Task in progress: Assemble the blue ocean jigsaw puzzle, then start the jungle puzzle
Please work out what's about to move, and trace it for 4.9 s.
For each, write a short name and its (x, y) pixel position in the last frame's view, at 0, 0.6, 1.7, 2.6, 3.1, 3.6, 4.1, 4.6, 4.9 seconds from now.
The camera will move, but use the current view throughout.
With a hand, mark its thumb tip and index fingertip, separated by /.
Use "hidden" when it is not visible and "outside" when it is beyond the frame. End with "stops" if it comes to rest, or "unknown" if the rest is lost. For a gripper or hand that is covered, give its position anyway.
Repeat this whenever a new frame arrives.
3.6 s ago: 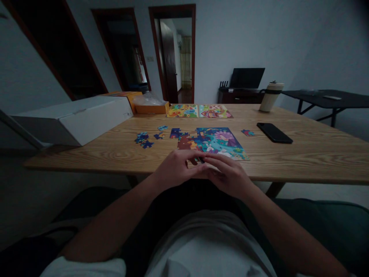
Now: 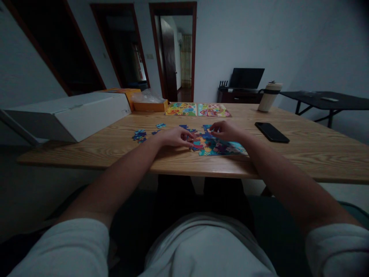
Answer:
red and teal puzzle piece: (197, 144) (190, 142) (187, 144) (188, 151) (189, 152) (191, 154) (194, 152) (195, 154) (195, 159)
left hand: (194, 147)/(195, 141) (190, 152)/(192, 141) (184, 150)/(185, 142) (183, 155)/(190, 148) (193, 158)/(186, 153) (194, 155)/(192, 150) (197, 156)/(194, 153) (194, 157)/(194, 155) (195, 166)/(195, 162)
right hand: (210, 133)/(209, 132) (210, 137)/(208, 139) (209, 139)/(207, 140) stops

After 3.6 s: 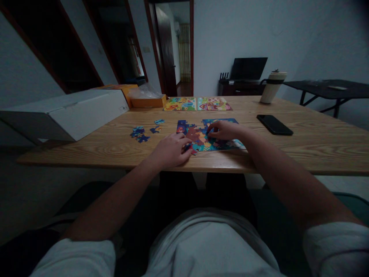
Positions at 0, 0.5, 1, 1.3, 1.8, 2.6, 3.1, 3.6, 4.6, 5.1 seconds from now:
red and teal puzzle piece: (191, 149) (195, 148) (196, 150) (195, 155) (180, 151) (163, 147) stops
dark blue edge puzzle piece: (135, 135) (135, 135) (135, 135) (135, 135) (135, 135) hidden hidden (193, 149) (194, 150) (155, 147)
left hand: (194, 150)/(192, 146) (197, 151)/(194, 148) (194, 152)/(195, 151) (195, 162)/(196, 157) (178, 157)/(181, 154) unknown

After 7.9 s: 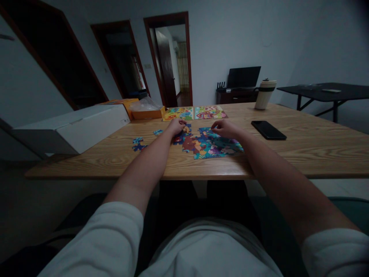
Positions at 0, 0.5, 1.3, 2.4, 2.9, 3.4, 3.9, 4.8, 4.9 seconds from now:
blue and orange puzzle piece: (187, 129) (186, 130) (196, 130) stops
dark blue knobbed puzzle piece: (138, 148) (138, 148) (138, 148) (138, 148) (138, 148) (136, 144) (156, 133) (194, 133) (194, 134)
left hand: (185, 127)/(187, 125) (184, 131)/(187, 129) (197, 132)/(198, 131) (137, 138)/(135, 138) (142, 142)/(141, 139) (141, 150)/(143, 143) (159, 132)/(157, 130) (195, 137)/(197, 135) (196, 136)/(198, 134)
right hand: (213, 131)/(212, 131) (212, 131)/(212, 132) (212, 131)/(210, 131) (244, 102)/(242, 101) (234, 107)/(232, 107) (229, 112)/(227, 112) (223, 116)/(221, 118) (215, 128)/(214, 129) (215, 128)/(214, 129)

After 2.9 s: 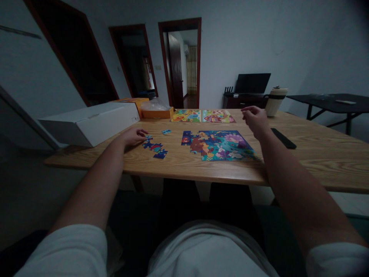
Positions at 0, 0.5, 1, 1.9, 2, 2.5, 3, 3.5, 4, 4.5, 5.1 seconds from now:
dark blue knobbed puzzle piece: (148, 145) (146, 141) (166, 132) (201, 135) (202, 135) (204, 137) (205, 137) (208, 139) stops
left hand: (150, 140)/(149, 136) (149, 147)/(150, 140) (168, 131)/(166, 129) (202, 139)/(204, 136) (203, 138)/(205, 136) (202, 138)/(205, 136) (202, 138)/(207, 136) (202, 127)/(206, 122) (152, 134)/(155, 133) unknown
right hand: (244, 112)/(241, 112) (238, 116)/(236, 116) (232, 120)/(230, 122) (223, 131)/(222, 132) (223, 132)/(222, 133) (223, 131)/(221, 133) (223, 131)/(221, 133) (219, 131)/(217, 132) (219, 132)/(218, 133) (224, 132)/(222, 132) (230, 131)/(228, 131)

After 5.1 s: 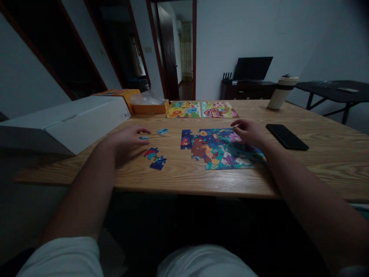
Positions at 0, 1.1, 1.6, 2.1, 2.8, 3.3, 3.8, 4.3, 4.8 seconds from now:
partly assembled ocean puzzle: (221, 148) (221, 148) (221, 148) (221, 148) (221, 148) (222, 147) (228, 142) stops
navy puzzle piece with red motif: (186, 143) (186, 143) (186, 143) (186, 143) (186, 143) (186, 143) (192, 138) stops
dark blue edge puzzle piece: (158, 163) (163, 173) (179, 138) (186, 134) (193, 131) (195, 132) (200, 129) stops
blue and orange puzzle piece: (204, 133) (204, 133) (204, 133) (204, 133) (204, 133) (203, 133) (209, 130) stops
light blue puzzle piece: (163, 132) (163, 132) (163, 132) (163, 132) (163, 132) (164, 130) (165, 129) (181, 143) (187, 151)
left hand: (150, 142)/(151, 135) (159, 181)/(166, 169) (177, 141)/(184, 139) unknown
right hand: (234, 129)/(231, 129) (224, 134)/(220, 133) (223, 135)/(220, 134) (224, 135)/(221, 136) (219, 139)/(217, 139) (202, 154)/(198, 142) (207, 149)/(204, 138) (210, 147)/(208, 136) (211, 146)/(208, 134)

